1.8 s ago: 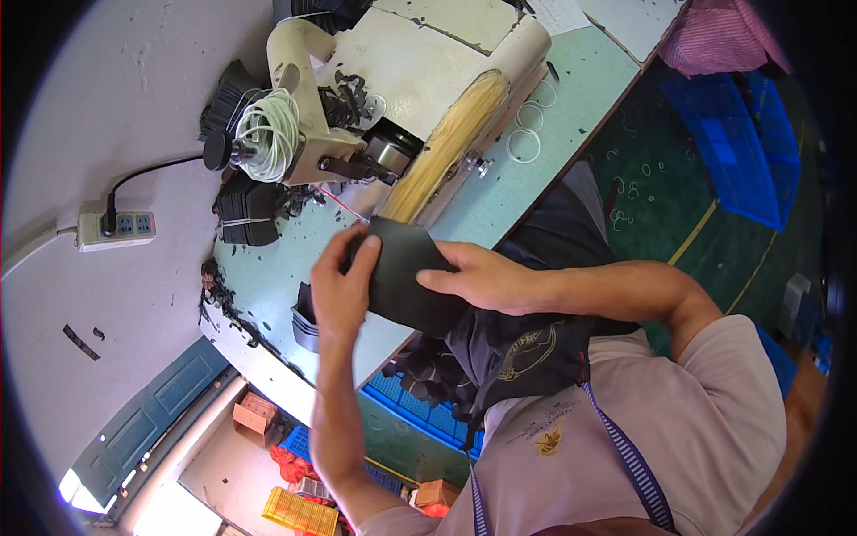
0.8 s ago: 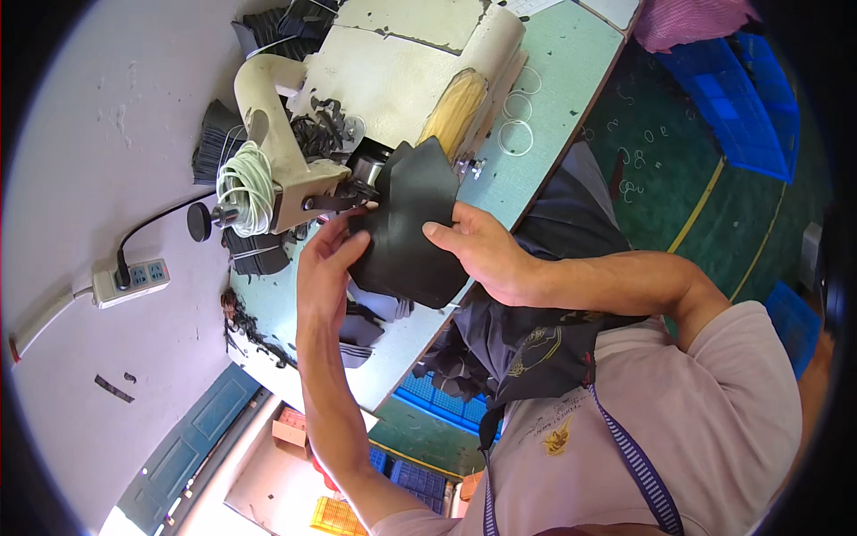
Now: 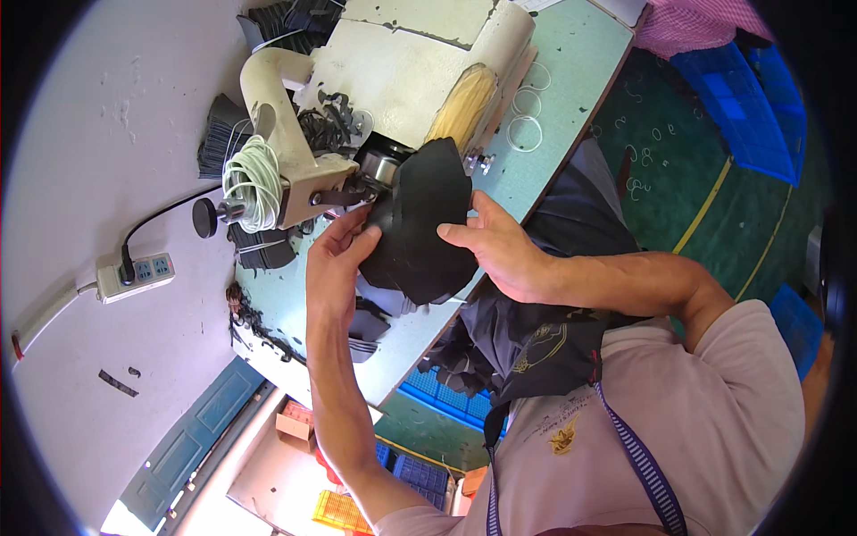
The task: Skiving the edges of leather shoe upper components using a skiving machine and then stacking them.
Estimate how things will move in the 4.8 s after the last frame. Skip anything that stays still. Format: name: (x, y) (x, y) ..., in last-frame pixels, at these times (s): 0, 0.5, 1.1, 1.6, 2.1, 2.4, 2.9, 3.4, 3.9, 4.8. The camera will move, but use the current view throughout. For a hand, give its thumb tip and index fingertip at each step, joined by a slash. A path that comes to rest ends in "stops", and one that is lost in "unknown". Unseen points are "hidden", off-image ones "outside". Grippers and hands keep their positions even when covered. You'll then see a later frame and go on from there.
stack of black leather shoe pieces: (418, 225) (426, 220) (426, 232) (428, 220) (429, 230) (433, 226) (441, 224) (478, 278) (543, 365) (398, 240)
left hand: (375, 221)/(373, 211) (374, 219)/(373, 211) (377, 217)/(371, 212) (374, 212)/(362, 204) (372, 209)/(367, 212) (377, 228)/(367, 216) (383, 219)/(375, 221) (422, 289)/(404, 255) (527, 377)/(521, 334) (374, 239)/(382, 227)
right hand: (442, 228)/(436, 194) (445, 219)/(437, 188) (449, 240)/(430, 216) (448, 237)/(433, 212) (454, 246)/(433, 213) (457, 241)/(440, 230) (463, 244)/(444, 219) (515, 284)/(481, 267) (559, 371)/(523, 348) (434, 157)/(385, 146)

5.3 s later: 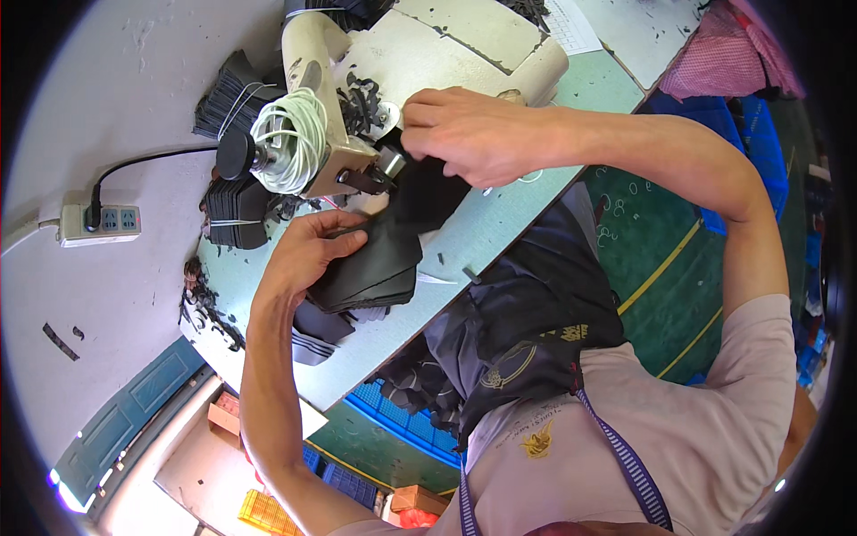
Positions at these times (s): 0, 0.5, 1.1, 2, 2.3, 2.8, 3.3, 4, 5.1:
stack of black leather shoe pieces: (391, 241) (389, 234) (386, 237) (395, 226) (392, 221) (394, 222) (431, 206) (547, 79) (569, 53)
stack of black leather shoe pieces: (370, 314) (370, 314) (370, 314) (370, 314) (370, 314) (370, 314) (370, 314) (370, 294) (364, 302)
left hand: (364, 234)/(366, 232) (362, 240)/(362, 234) (364, 227)/(363, 219) (361, 224)/(362, 221) (360, 233)/(361, 231) (364, 221)/(360, 222) (370, 211)/(366, 213) (364, 283)/(332, 277) (372, 302)/(332, 288)
right hand: (455, 168)/(431, 157) (460, 162)/(431, 149) (474, 158)/(438, 150) (476, 156)/(437, 147) (494, 146)/(445, 142) (492, 147)/(436, 143) (491, 156)/(432, 154) (560, 106)/(552, 67) (556, 99)/(559, 63)

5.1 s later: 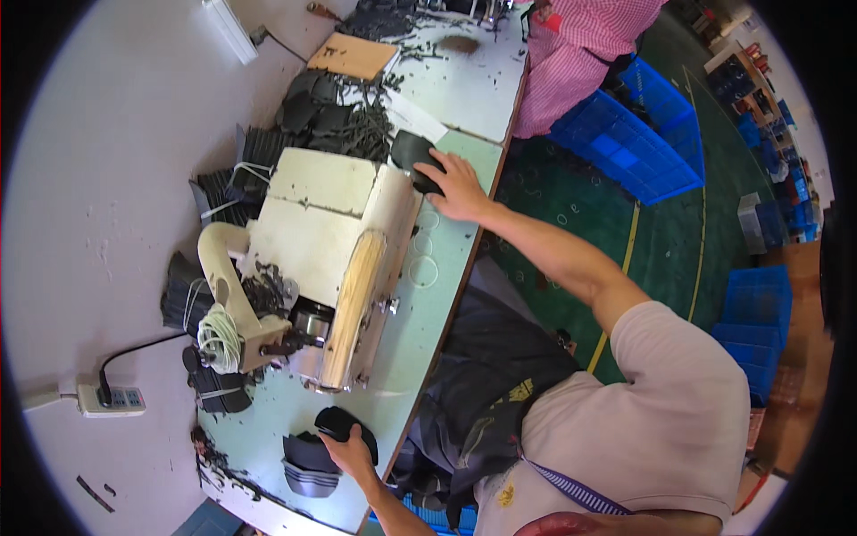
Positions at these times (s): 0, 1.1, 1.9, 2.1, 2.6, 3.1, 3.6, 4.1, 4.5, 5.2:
stack of black leather shoe pieces: (416, 159) (427, 185) stops
stack of black leather shoe pieces: (347, 433) (350, 407) (339, 376) (335, 371) (336, 365) (337, 361) (336, 353) (341, 352) (343, 348) (353, 340)
left hand: (355, 431)/(319, 430) (319, 404)/(313, 378) (312, 375)/(309, 375) (314, 364)/(312, 364) (312, 367)/(314, 368) (316, 363)/(312, 365) (309, 363)/(307, 358) (313, 370)/(311, 369) (316, 368)/(309, 363) (347, 374)/(331, 361)
right hand: (429, 202)/(416, 171) (377, 404)/(359, 376) (367, 362)/(356, 351) (370, 355)/(357, 341) (371, 356)/(359, 337) (371, 354)/(359, 332) (375, 347)/(360, 327) (379, 351)/(365, 329) (380, 346)/(368, 327) (393, 360)/(371, 334)

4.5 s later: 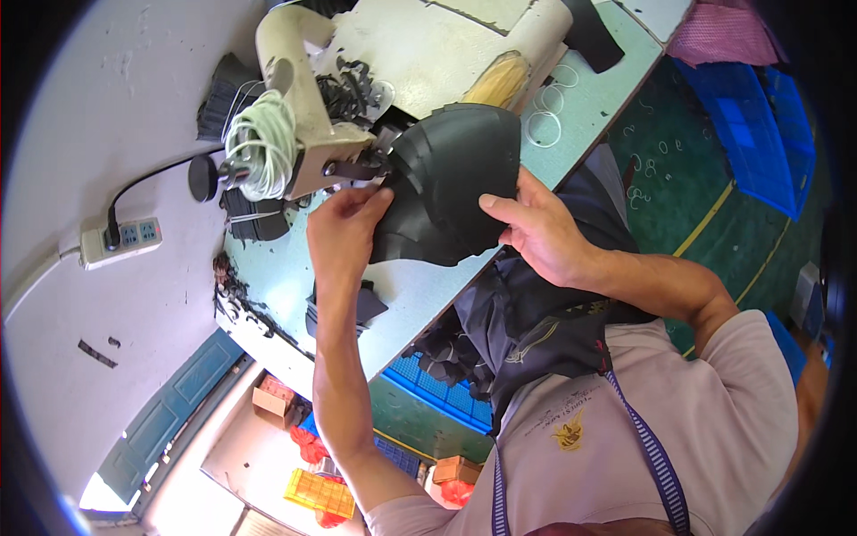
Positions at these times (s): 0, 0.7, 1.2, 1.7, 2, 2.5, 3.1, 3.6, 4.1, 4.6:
stack of black leather shoe pieces: (447, 185) (467, 176) (514, 370) (411, 255) (411, 237) (423, 211) (423, 205) (434, 204) stops
left hand: (383, 200)/(373, 192) (425, 218)/(404, 195) (501, 383)/(493, 343) (385, 208)/(382, 199) (383, 194)/(384, 195) (378, 204)/(378, 186) (380, 200)/(375, 188) (377, 193)/(372, 192) (378, 208)/(373, 195) (381, 204)/(378, 192)
right hand: (486, 196)/(470, 166) (492, 218)/(471, 175) (530, 371)/(496, 336) (426, 260)/(406, 252) (421, 235)/(405, 238) (441, 218)/(420, 211) (446, 213)/(431, 190) (452, 219)/(443, 188) (458, 222)/(447, 195) (456, 227)/(450, 202)

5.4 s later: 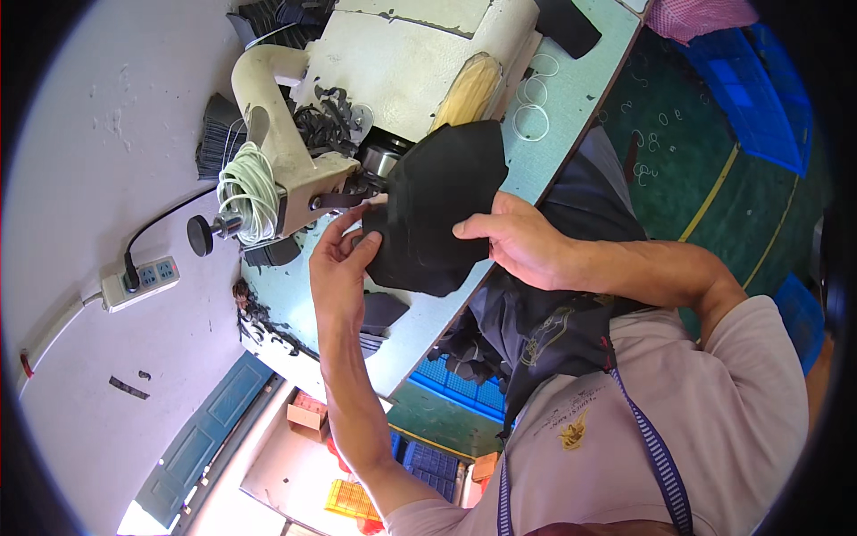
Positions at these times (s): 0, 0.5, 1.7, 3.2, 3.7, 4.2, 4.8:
stack of black leather shoe pieces: (435, 208) (442, 202) (552, 355) (383, 262) (378, 256) (383, 241) (391, 234)
left hand: (375, 220)/(369, 207) (376, 247)/(365, 224) (520, 360)/(509, 319) (371, 235)/(375, 236) (371, 235)/(372, 229) (374, 229)/(374, 229) (377, 238)/(378, 227)
right hand: (458, 234)/(450, 212) (468, 228)/(451, 209) (537, 356)/(510, 329) (471, 138)/(442, 136) (456, 140)/(424, 136) (449, 139)/(405, 143) (456, 133)/(411, 139)

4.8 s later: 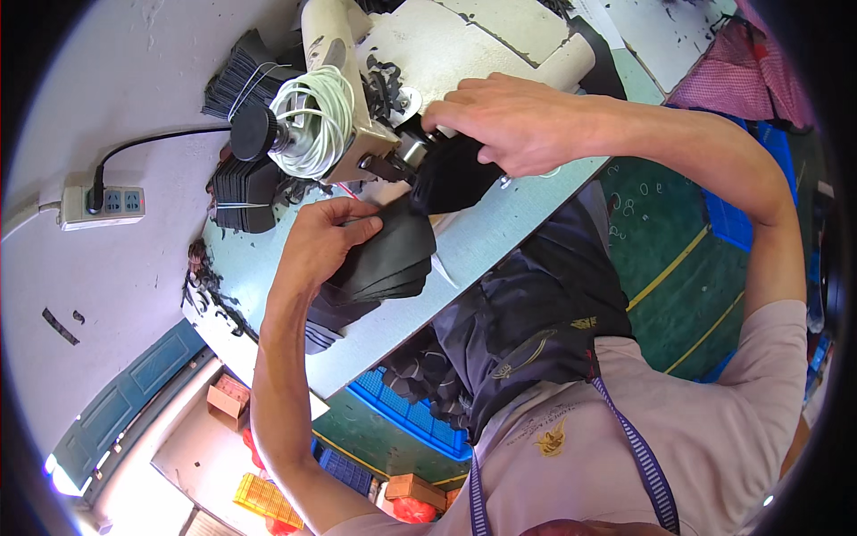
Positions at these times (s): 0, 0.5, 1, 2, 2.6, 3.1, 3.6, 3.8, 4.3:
stack of black leather shoe pieces: (410, 224) (412, 216) (420, 205) (445, 196) (571, 136) (566, 65) (594, 93) stops
fanned pile of black leather shoe pieces: (333, 322) (333, 322) (333, 322) (333, 322) (333, 322) (333, 322) (333, 322) (333, 322) (315, 316)
left hand: (378, 228)/(379, 218) (378, 224)/(378, 220) (375, 221)/(376, 221) (390, 191)/(387, 203) (360, 272)/(366, 278) (367, 330)/(373, 330) (334, 328)/(317, 327) (341, 310)/(315, 316) (346, 310)/(322, 299)
right hand: (495, 147)/(448, 139) (506, 148)/(453, 136) (517, 141)/(467, 134) (496, 154)/(440, 151) (589, 145)/(581, 130) (580, 71)/(593, 61) (445, 283)/(430, 267) (377, 280)/(367, 245) (360, 272)/(357, 231)

